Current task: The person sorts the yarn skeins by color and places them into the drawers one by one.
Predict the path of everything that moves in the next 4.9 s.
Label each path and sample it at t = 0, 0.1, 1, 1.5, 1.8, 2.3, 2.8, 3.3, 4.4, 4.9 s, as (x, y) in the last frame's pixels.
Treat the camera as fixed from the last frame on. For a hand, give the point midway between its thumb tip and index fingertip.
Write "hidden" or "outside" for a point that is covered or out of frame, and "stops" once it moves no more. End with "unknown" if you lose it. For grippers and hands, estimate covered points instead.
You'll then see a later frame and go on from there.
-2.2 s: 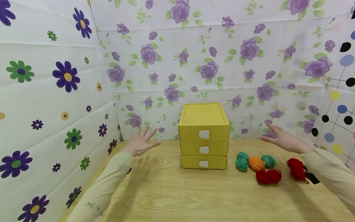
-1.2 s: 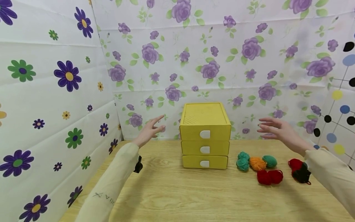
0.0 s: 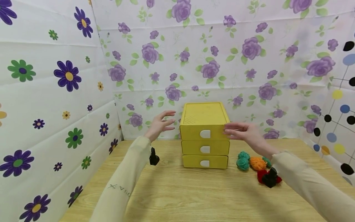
yellow drawer with white tab: (205, 133) (205, 133) (205, 133) (205, 133) (205, 134) (206, 138) (206, 141) (207, 144) stops
left hand: (173, 116) (175, 116) (181, 116) stops
right hand: (223, 128) (219, 130) (210, 132) (208, 133) (208, 134) (209, 137) (210, 140) (211, 143) (233, 131) (249, 127)

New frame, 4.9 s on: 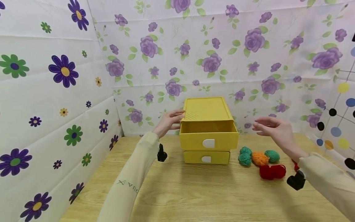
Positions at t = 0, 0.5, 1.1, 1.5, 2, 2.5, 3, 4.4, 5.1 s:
orange yarn skein: (260, 159) (260, 159) (260, 159) (260, 159) (258, 157) (258, 154) (256, 146) (250, 122) (228, 118)
right hand: (251, 123) (254, 135) (251, 147) (252, 152) (250, 156) (252, 151) (250, 142) (245, 120) (223, 115)

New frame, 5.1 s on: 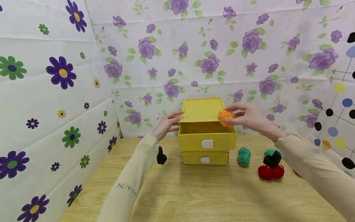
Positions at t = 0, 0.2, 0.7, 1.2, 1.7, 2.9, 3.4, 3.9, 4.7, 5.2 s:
yellow drawer with white tab: (207, 142) (207, 142) (207, 142) (207, 142) (207, 142) (207, 142) (207, 142) (206, 142) (206, 135) (205, 131)
orange yarn skein: (226, 118) (219, 118) (208, 121) (205, 131) (205, 131) (205, 131) (205, 131) (205, 131) hidden hidden
right hand: (221, 115) (214, 115) (203, 119) (203, 119) (205, 119) (213, 140) (211, 143) (210, 142) (208, 135) (207, 132)

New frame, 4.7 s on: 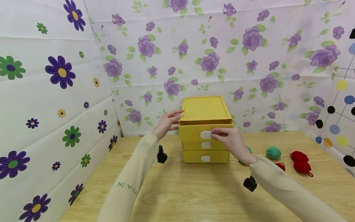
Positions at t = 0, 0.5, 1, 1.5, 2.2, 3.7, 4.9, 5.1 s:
yellow drawer with white tab: (206, 146) (206, 146) (206, 146) (206, 146) (206, 146) (206, 145) (207, 154) (208, 155)
right hand: (208, 134) (207, 130) (207, 129) (209, 130) (211, 141) (208, 145) (209, 154) (210, 155)

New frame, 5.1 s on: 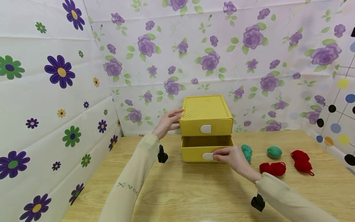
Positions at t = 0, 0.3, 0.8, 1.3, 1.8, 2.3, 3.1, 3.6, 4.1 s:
right hand: (210, 155) (210, 157) (211, 158) (213, 156) (222, 152) (237, 140) (261, 133) (267, 136) (269, 140)

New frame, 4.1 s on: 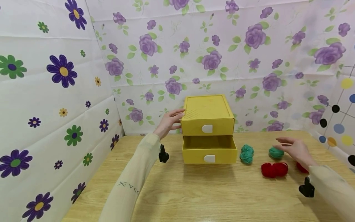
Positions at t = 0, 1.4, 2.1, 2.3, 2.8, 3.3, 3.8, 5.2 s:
round teal yarn ball: (276, 152) (273, 150) (261, 146) (258, 145) (254, 143) (248, 140) (232, 139) (195, 136)
right hand: (271, 140) (266, 146) (256, 141) (253, 139) (250, 137) (244, 135) (229, 135) (192, 133)

